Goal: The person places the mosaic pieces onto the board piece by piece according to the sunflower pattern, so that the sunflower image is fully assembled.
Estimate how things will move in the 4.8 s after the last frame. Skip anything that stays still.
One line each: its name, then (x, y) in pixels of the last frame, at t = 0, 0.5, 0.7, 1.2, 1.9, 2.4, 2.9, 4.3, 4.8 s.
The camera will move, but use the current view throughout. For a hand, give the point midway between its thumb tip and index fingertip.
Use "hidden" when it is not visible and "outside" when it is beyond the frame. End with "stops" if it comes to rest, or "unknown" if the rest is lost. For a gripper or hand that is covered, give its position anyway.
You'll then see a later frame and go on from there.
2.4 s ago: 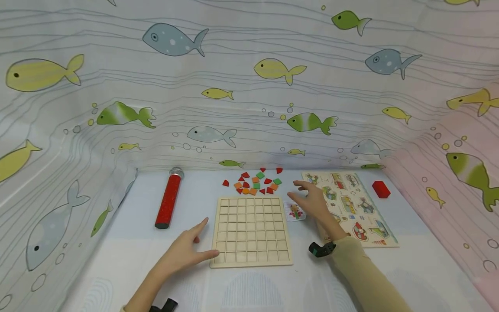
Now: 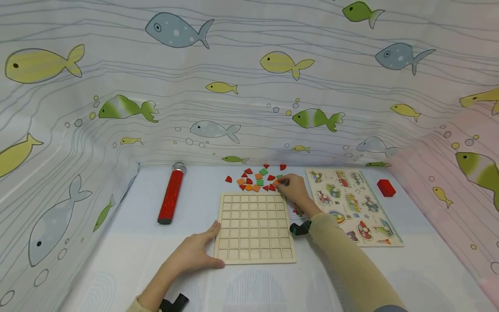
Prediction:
orange square mosaic piece: (276, 183) (277, 185) (269, 189) (257, 200) (254, 206) stops
right hand: (272, 184) (271, 187) (266, 191) (253, 204) (251, 208) (251, 207) (251, 205) (263, 187) (262, 187)

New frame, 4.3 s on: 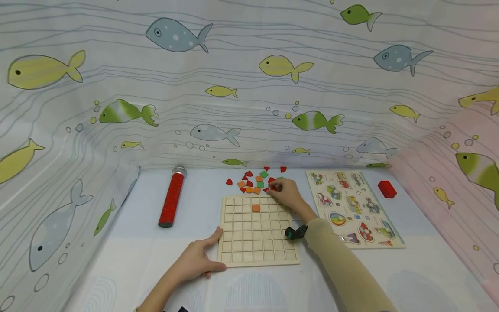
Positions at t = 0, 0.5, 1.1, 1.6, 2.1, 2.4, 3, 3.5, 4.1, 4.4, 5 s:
red triangle mosaic piece: (267, 190) (266, 189) (266, 188) (266, 189) (266, 202) (266, 206) stops
right hand: (263, 189) (262, 190) (262, 189) (260, 191) (260, 203) (262, 207) (259, 207) (258, 208) (258, 209) (259, 207) (262, 183)

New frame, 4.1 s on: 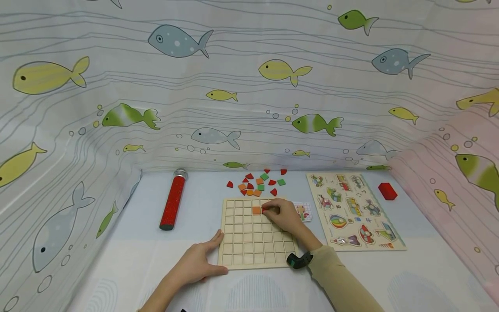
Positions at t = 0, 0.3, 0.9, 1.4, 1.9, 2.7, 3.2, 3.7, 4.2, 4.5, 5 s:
red triangle mosaic piece: (267, 171) (267, 171) (267, 171) (267, 171) (266, 172) (267, 177) (267, 176) (268, 176) (270, 178) (268, 179) (249, 194)
right hand: (258, 211) (259, 209) (263, 185) (264, 172) (263, 172) (265, 177) (263, 178) (263, 178) (265, 180) (262, 181) (245, 199)

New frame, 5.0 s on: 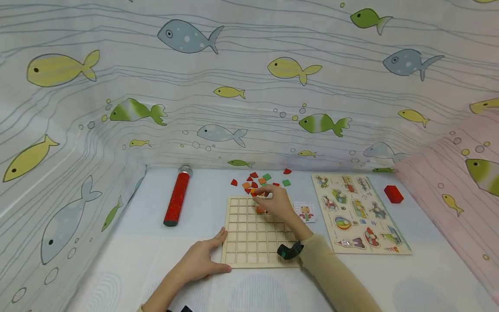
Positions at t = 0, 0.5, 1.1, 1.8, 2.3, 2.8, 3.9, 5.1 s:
red triangle mosaic piece: (253, 192) (252, 203) (252, 208) stops
right hand: (250, 198) (247, 206) (247, 210) (247, 209) (248, 209) (248, 209) (263, 208) (249, 192)

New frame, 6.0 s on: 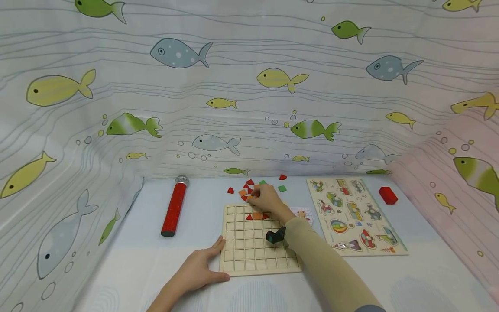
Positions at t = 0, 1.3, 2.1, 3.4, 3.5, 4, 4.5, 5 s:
orange round mosaic piece: (249, 198) (256, 206) (257, 225) stops
right hand: (245, 199) (249, 208) (251, 228) (251, 228) (251, 227) (251, 226) (252, 224) (257, 203)

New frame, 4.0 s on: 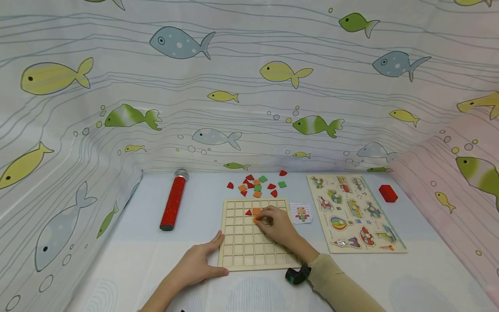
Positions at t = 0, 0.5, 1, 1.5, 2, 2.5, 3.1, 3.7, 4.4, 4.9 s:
orange square mosaic piece: (257, 194) (257, 194) (257, 194) (257, 194) (257, 194) (257, 193) (258, 193) (258, 191) (251, 201) (250, 212)
right hand: (251, 223) (252, 220) (257, 200) (255, 193) (252, 194) (253, 193) (253, 193) (252, 193) (248, 203) (246, 214)

